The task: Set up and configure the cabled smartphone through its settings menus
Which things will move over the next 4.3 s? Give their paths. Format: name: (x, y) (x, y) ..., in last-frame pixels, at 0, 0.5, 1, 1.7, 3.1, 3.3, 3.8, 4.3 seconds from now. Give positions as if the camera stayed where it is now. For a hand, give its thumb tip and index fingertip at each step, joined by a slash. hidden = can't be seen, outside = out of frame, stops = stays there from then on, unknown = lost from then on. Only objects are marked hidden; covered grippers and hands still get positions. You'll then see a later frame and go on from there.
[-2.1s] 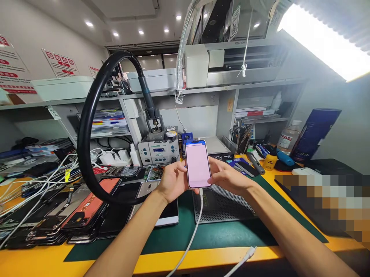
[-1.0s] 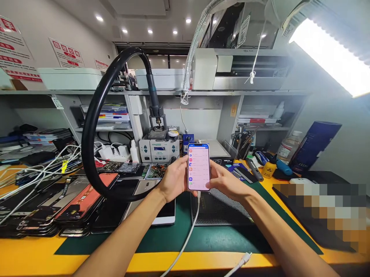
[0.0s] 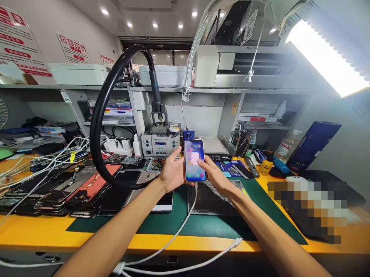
smartphone with white cable: (195, 160) (195, 159) (194, 160) (195, 161) (196, 161) (197, 160) (200, 164) (201, 165)
left hand: (182, 147)/(201, 154) (181, 146)/(201, 153) (182, 147)/(202, 152) (183, 147)/(202, 154) (190, 155)/(203, 155) (190, 167)/(200, 156) (189, 163)/(204, 162) (191, 163)/(207, 160)
right hand: (197, 161)/(195, 158) (199, 170)/(194, 158) (201, 176)/(194, 159) (196, 173)/(195, 160) (206, 169)/(196, 159) (203, 164)/(194, 157) (214, 145)/(196, 157) (209, 158)/(204, 160)

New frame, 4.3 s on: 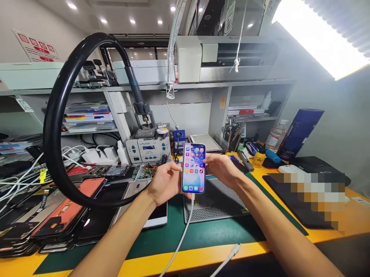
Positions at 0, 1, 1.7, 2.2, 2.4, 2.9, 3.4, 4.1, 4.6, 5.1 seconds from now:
left hand: (183, 167)/(200, 161) (183, 161)/(201, 166) (182, 164)/(199, 162) (181, 164)/(196, 161) (180, 163)/(198, 162) (185, 165)/(199, 163) (187, 164)/(206, 170) (186, 164)/(204, 166) (185, 164)/(204, 167) (186, 165)/(203, 163)
right hand: (201, 160)/(196, 162) (197, 158)/(194, 160) (198, 155)/(196, 164) (192, 155)/(193, 162) (196, 154)/(197, 164) (192, 154)/(193, 162) (199, 153)/(197, 162) (195, 160)/(193, 161) (196, 161)/(194, 161) (193, 162)/(192, 161)

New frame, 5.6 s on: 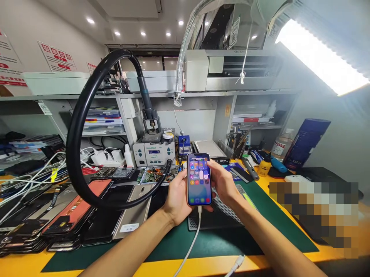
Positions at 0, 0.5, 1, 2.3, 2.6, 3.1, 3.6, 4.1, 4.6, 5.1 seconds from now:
smartphone with white cable: (199, 179) (198, 178) (194, 175) (190, 172) (189, 170) (187, 169) (188, 170) stops
left hand: (190, 168)/(210, 171) (189, 168)/(208, 169) (185, 166)/(205, 168) (182, 163)/(200, 163) (181, 162)/(199, 162) (179, 160)/(198, 161) (180, 160)/(198, 160) (182, 163)/(198, 163) stops
right hand: (206, 161)/(199, 167) (206, 162)/(200, 169) (203, 191)/(191, 166) (197, 193)/(190, 162) (194, 178)/(189, 170) (193, 172)/(190, 172) (191, 192)/(187, 172) (188, 181)/(190, 171) (201, 177)/(196, 178) (195, 177)/(191, 174)

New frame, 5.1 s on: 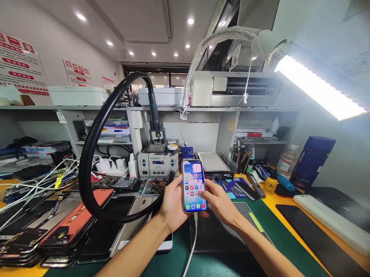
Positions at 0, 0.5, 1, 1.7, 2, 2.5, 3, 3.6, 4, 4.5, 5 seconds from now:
smartphone with white cable: (194, 185) (194, 186) (195, 187) (194, 187) (195, 187) (197, 189) (198, 189) (198, 189) (202, 191) stops
left hand: (187, 175)/(204, 175) (187, 175)/(205, 178) (187, 175)/(206, 178) (187, 175)/(204, 176) (189, 175)/(207, 178) (192, 176)/(208, 180) (191, 176)/(208, 184) (191, 176)/(207, 185) (193, 179)/(211, 186) stops
right hand: (199, 192)/(194, 188) (203, 187)/(194, 185) (198, 198)/(194, 183) (199, 194)/(193, 183) (202, 195)/(194, 179) (205, 190)/(194, 177) (205, 188)/(195, 176) (205, 198)/(196, 183) (205, 202)/(199, 184) (208, 186)/(199, 182) (209, 200)/(199, 184)

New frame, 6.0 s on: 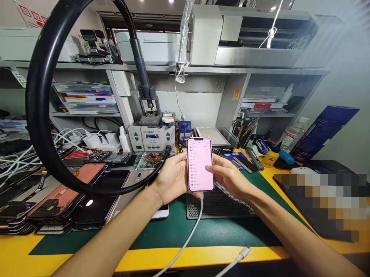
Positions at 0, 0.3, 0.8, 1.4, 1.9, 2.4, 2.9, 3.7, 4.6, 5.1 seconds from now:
right hand: (204, 168)/(197, 157) (205, 168)/(197, 157) (207, 173)/(197, 157) (204, 167)/(197, 157) (203, 164)/(197, 156) (203, 164)/(197, 157) (208, 157)/(197, 155) (211, 186)/(195, 157) (214, 155)/(214, 138) (203, 171)/(197, 156)

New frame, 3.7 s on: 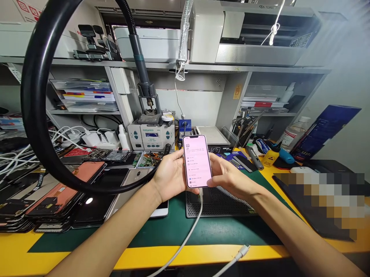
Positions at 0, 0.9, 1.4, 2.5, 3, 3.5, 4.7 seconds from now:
right hand: (210, 185)/(195, 156) (213, 154)/(214, 137) (203, 169)/(197, 155) (205, 176)/(197, 156) (210, 160)/(198, 153) (221, 152)/(217, 140) (220, 161)/(208, 157)

